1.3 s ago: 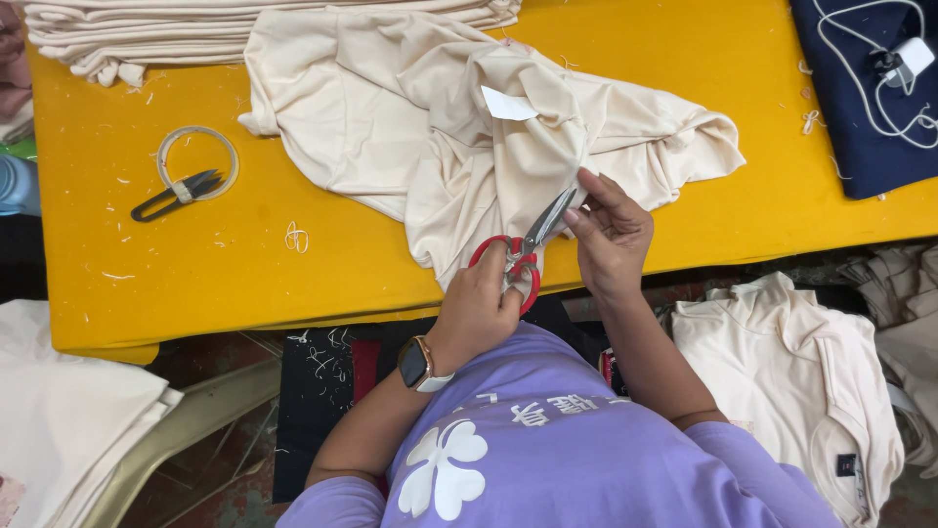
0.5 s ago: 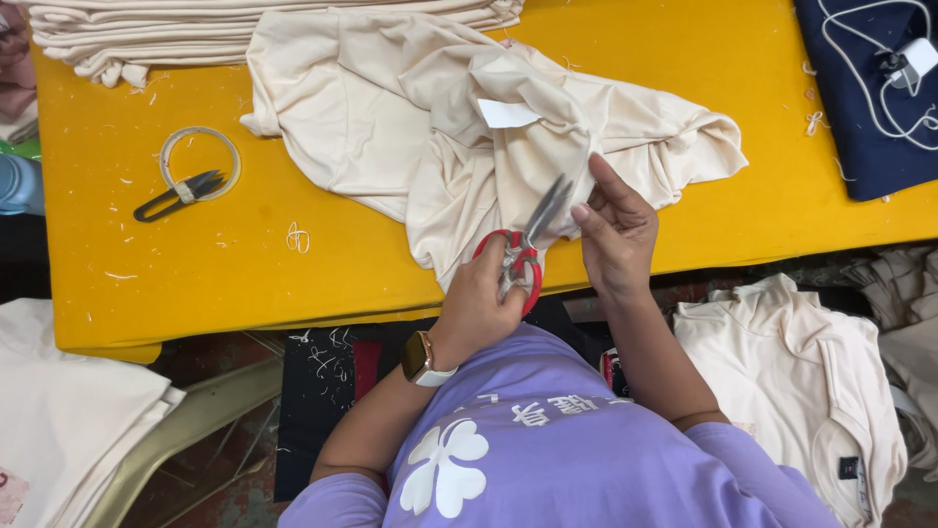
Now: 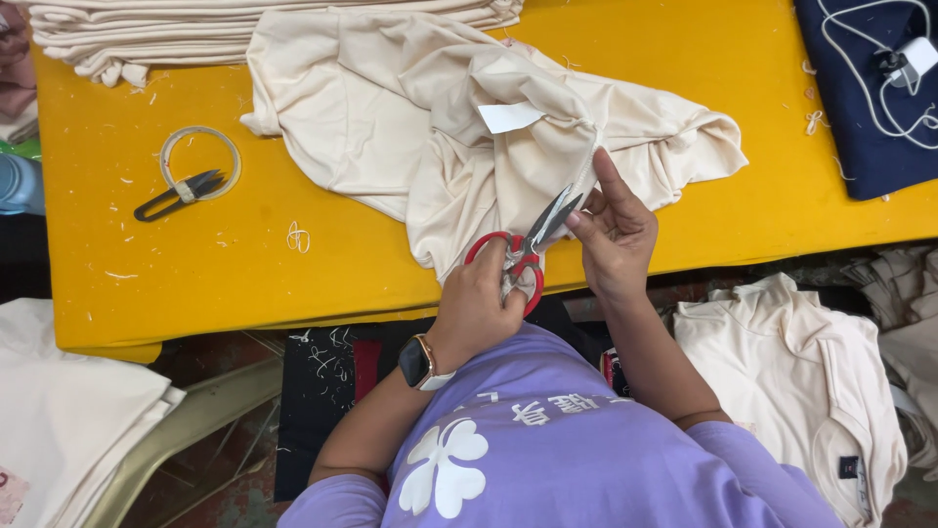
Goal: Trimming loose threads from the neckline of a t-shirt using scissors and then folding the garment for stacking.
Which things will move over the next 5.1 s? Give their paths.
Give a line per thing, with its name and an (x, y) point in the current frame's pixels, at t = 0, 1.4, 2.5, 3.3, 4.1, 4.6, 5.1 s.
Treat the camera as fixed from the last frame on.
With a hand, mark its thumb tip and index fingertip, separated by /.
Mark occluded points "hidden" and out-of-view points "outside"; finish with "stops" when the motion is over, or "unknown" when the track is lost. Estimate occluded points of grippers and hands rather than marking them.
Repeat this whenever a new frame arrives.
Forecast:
red-handled scissors: (525, 248) (530, 242) (535, 232) (531, 228) (519, 232) (492, 203) (390, 153)
cream t-shirt: (479, 129) (478, 129) (476, 127) (472, 126) (468, 133) (470, 136) (490, 151)
left hand: (511, 293)/(512, 253) (520, 285)/(522, 250) (526, 276)/(528, 238) (522, 275)/(525, 227) (516, 270)/(520, 222) (494, 228)/(504, 184) unknown
right hand: (564, 215)/(604, 158) (565, 213)/(597, 159) (552, 224)/(590, 166) (546, 229)/(573, 182) (537, 235)/(558, 189) (534, 237)/(562, 178) (481, 316)/(470, 295)

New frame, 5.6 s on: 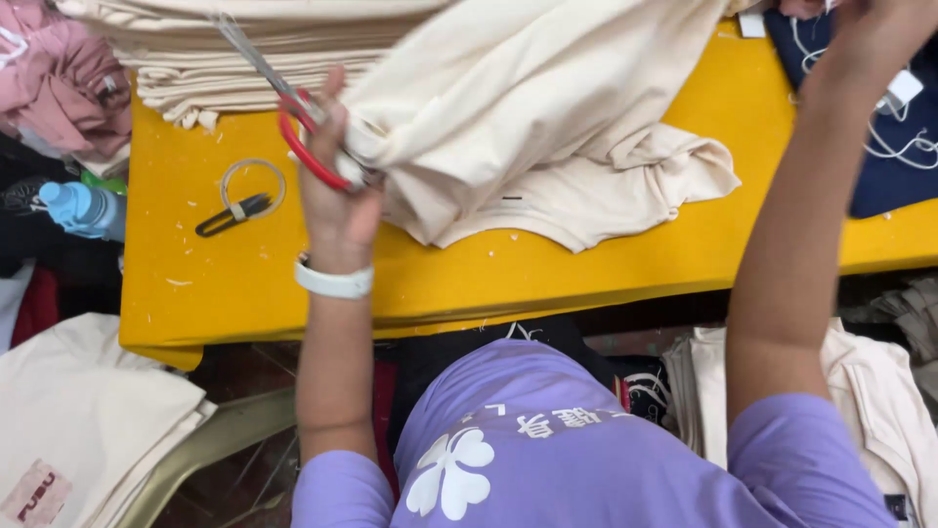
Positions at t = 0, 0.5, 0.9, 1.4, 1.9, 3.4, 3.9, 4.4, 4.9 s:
red-handled scissors: (300, 114) (401, 217) (391, 236) (406, 239) (440, 240) (456, 259) (419, 289) (472, 264) (498, 248)
cream t-shirt: (542, 125) (537, 132) (523, 141) (521, 148) (531, 143) (520, 159) stops
left hand: (344, 114)/(342, 75) (431, 222)/(430, 193) (411, 243)/(420, 203) (435, 244)/(441, 210) (450, 238)/(473, 215) (484, 284)/(469, 264) (438, 317)/(432, 296) (477, 295)/(467, 261) (506, 278)/(499, 247)
right hand: (765, 30)/(779, 30) (520, 186)/(520, 161) (521, 163)/(519, 139) (639, 121)/(667, 77) (522, 202)/(528, 194) (545, 214)/(558, 164) (553, 188)/(562, 146) (551, 208)/(583, 152) (551, 214)/(577, 161)

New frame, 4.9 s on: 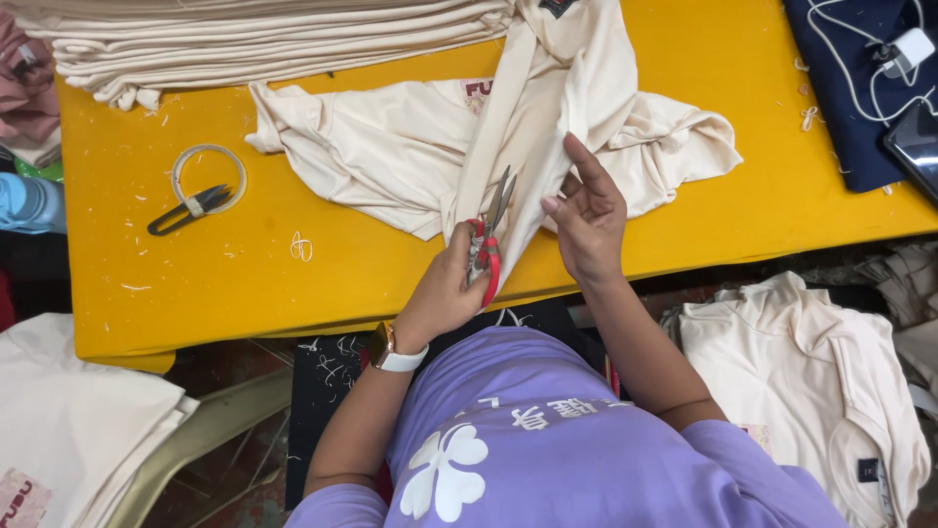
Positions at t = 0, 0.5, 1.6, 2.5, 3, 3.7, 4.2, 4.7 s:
red-handled scissors: (485, 239) (491, 251) (499, 250) (512, 249) (515, 247) (519, 247) stops
left hand: (495, 271)/(487, 237) (487, 285)/(484, 246) (487, 289)/(489, 248) (501, 288)/(504, 247) (504, 286)/(506, 242) (509, 287)/(513, 242) stops
right hand: (543, 200)/(571, 142) (543, 214)/(584, 147) (544, 223)/(580, 163) (556, 217)/(583, 167) (554, 214)/(586, 158) stops

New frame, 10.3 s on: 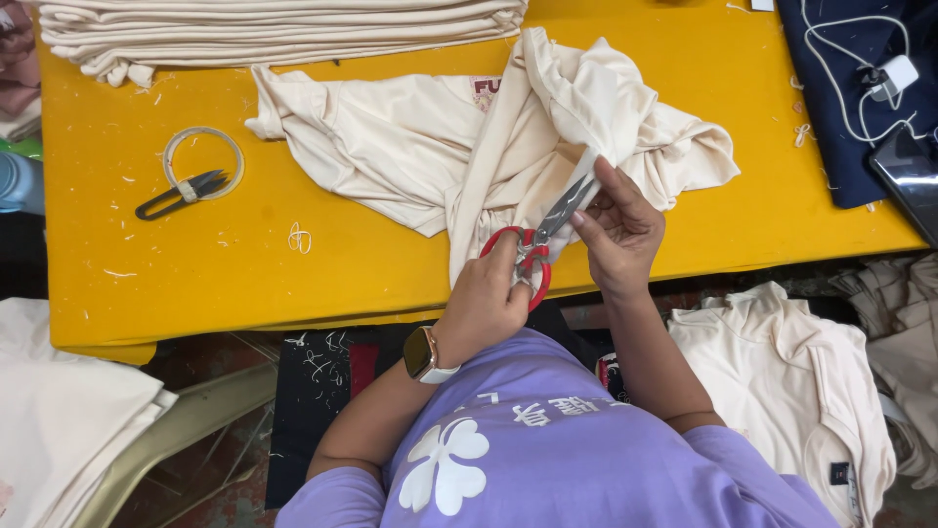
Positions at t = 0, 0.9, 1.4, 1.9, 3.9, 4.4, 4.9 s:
red-handled scissors: (533, 243) (534, 248) (542, 243) (513, 233) (296, 261) stops
cream t-shirt: (516, 139) (516, 140) (517, 140) (513, 141) hidden hidden (508, 177)
left hand: (517, 286)/(523, 239) (519, 291)/(524, 248) (530, 286)/(537, 243) (520, 254)/(511, 227) unknown
right hand: (573, 216)/(605, 166) (587, 208)/(608, 172) (577, 213)/(620, 151) (565, 220)/(570, 152) unknown

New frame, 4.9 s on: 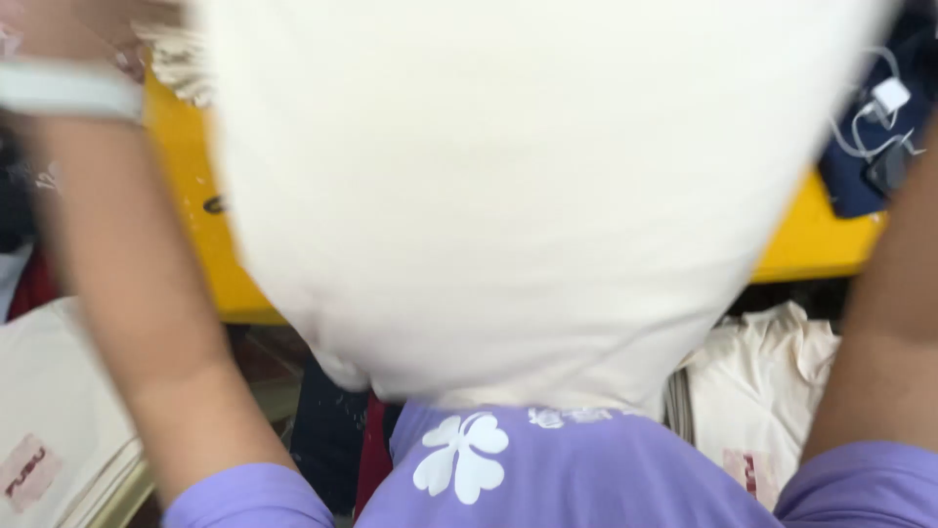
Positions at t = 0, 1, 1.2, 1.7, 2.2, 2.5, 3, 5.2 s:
cream t-shirt: (520, 198) (528, 216) (531, 214) (547, 179) (539, 164) (538, 197) (537, 203) (512, 203)
left hand: (303, 58)/(284, 75) (351, 151)/(332, 187) (369, 168)/(343, 180) (298, 51)/(295, 55) (337, 38)/outside (341, 245)/(323, 238) (293, 222)/(294, 230) (131, 119)/(123, 58)

